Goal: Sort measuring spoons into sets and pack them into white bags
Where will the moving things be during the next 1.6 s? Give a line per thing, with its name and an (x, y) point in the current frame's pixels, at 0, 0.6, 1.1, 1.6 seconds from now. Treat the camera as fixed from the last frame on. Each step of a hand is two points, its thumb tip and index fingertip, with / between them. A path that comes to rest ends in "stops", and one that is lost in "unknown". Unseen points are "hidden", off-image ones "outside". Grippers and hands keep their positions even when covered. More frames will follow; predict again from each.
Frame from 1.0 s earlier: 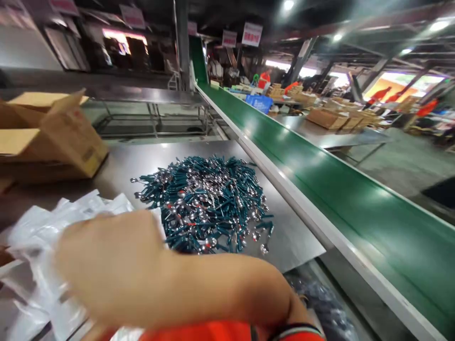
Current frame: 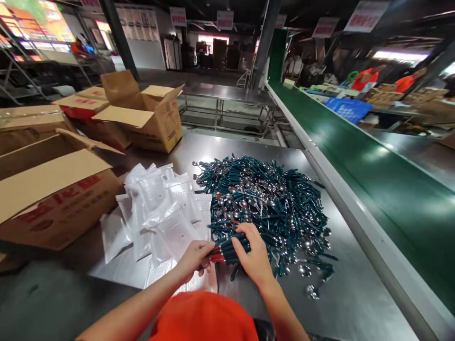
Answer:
bunch of teal-handled measuring spoons: (227, 250) (250, 268) (258, 271) hidden
white padded bag: (178, 280) (178, 280) (182, 279) (220, 259)
left hand: (216, 241)/(213, 257) (213, 270)/(206, 275) (203, 271)/(205, 270) (236, 242)/(235, 245)
right hand: (235, 238)/(234, 234) (258, 253)/(258, 261) (267, 262)/(263, 271) unknown

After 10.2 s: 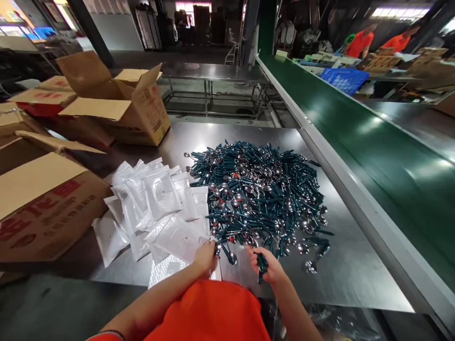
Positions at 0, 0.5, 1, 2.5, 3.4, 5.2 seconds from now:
bunch of teal-handled measuring spoons: (259, 260) (259, 265) (258, 264) (238, 262) (225, 267) (196, 214)
left hand: (216, 255)/(216, 246) (221, 244)/(218, 244) (223, 239)/(216, 245) (220, 226)/(221, 229) (222, 229)/(215, 228) (195, 198)/(197, 199)
right hand: (249, 247)/(249, 247) (250, 260)/(249, 252) (251, 258)/(249, 253) (229, 264)/(229, 257) (219, 257)/(220, 255) unknown

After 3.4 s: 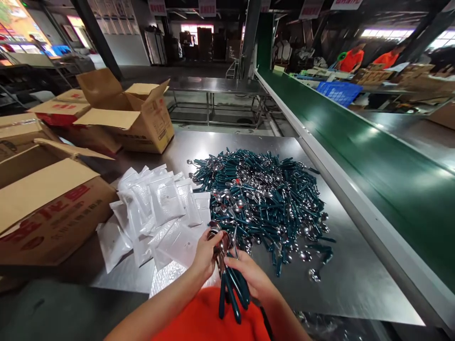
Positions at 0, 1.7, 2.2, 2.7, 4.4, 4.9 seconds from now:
bunch of teal-handled measuring spoons: (228, 270) (200, 218) (215, 235) (231, 254) (225, 238) (222, 236)
left hand: (225, 232)/(219, 231) (200, 202)/(201, 204) unknown

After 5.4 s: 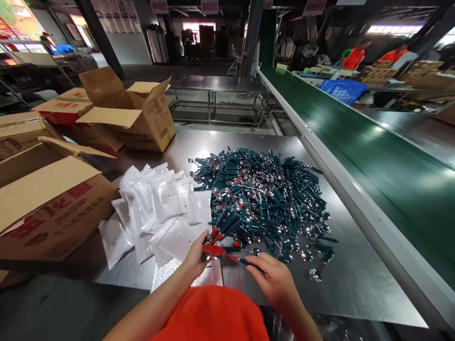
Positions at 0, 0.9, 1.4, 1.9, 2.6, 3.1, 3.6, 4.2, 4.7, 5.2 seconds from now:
bunch of teal-handled measuring spoons: (220, 237) (223, 245) (223, 249) (225, 251) (230, 256) (229, 259) (226, 256) (227, 258) (250, 264) (264, 250)
white padded bag: (171, 274) (171, 274) (171, 274) (171, 274) (171, 274) (171, 274) (171, 274) (171, 274) (171, 274) (218, 258)
left hand: (210, 231)/(216, 239) (214, 242)/(214, 253) (214, 245)/(215, 254) (217, 246)/(220, 256) (222, 245)/(223, 256) (220, 244)/(221, 259) (216, 242)/(214, 257) (214, 239)/(217, 255) (218, 277)/(212, 274) (231, 244)/(231, 246)
right hand: (250, 264)/(243, 261) (242, 245)/(247, 252) (243, 247)/(242, 252) (244, 247)/(240, 244) (246, 254)/(246, 258) (241, 247)/(238, 247) (235, 247)/(236, 244) (236, 246)/(238, 246) (262, 254)/(263, 257) (282, 242)/(281, 245)

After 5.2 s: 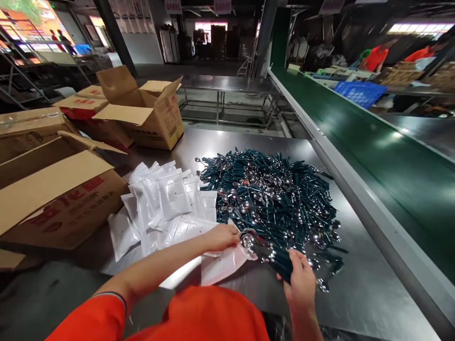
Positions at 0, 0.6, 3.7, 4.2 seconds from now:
bunch of teal-handled measuring spoons: (270, 255) (306, 245) hidden hidden
white padded bag: (224, 260) (255, 263) (271, 288) (266, 283)
left hand: (236, 246)/(236, 247) (258, 253)/(255, 253) (263, 259)/(266, 257) (246, 255)/(258, 273)
right hand: (290, 248)/(288, 251) (341, 251)/(341, 251) (300, 282)/(286, 274) (316, 289)/(294, 285)

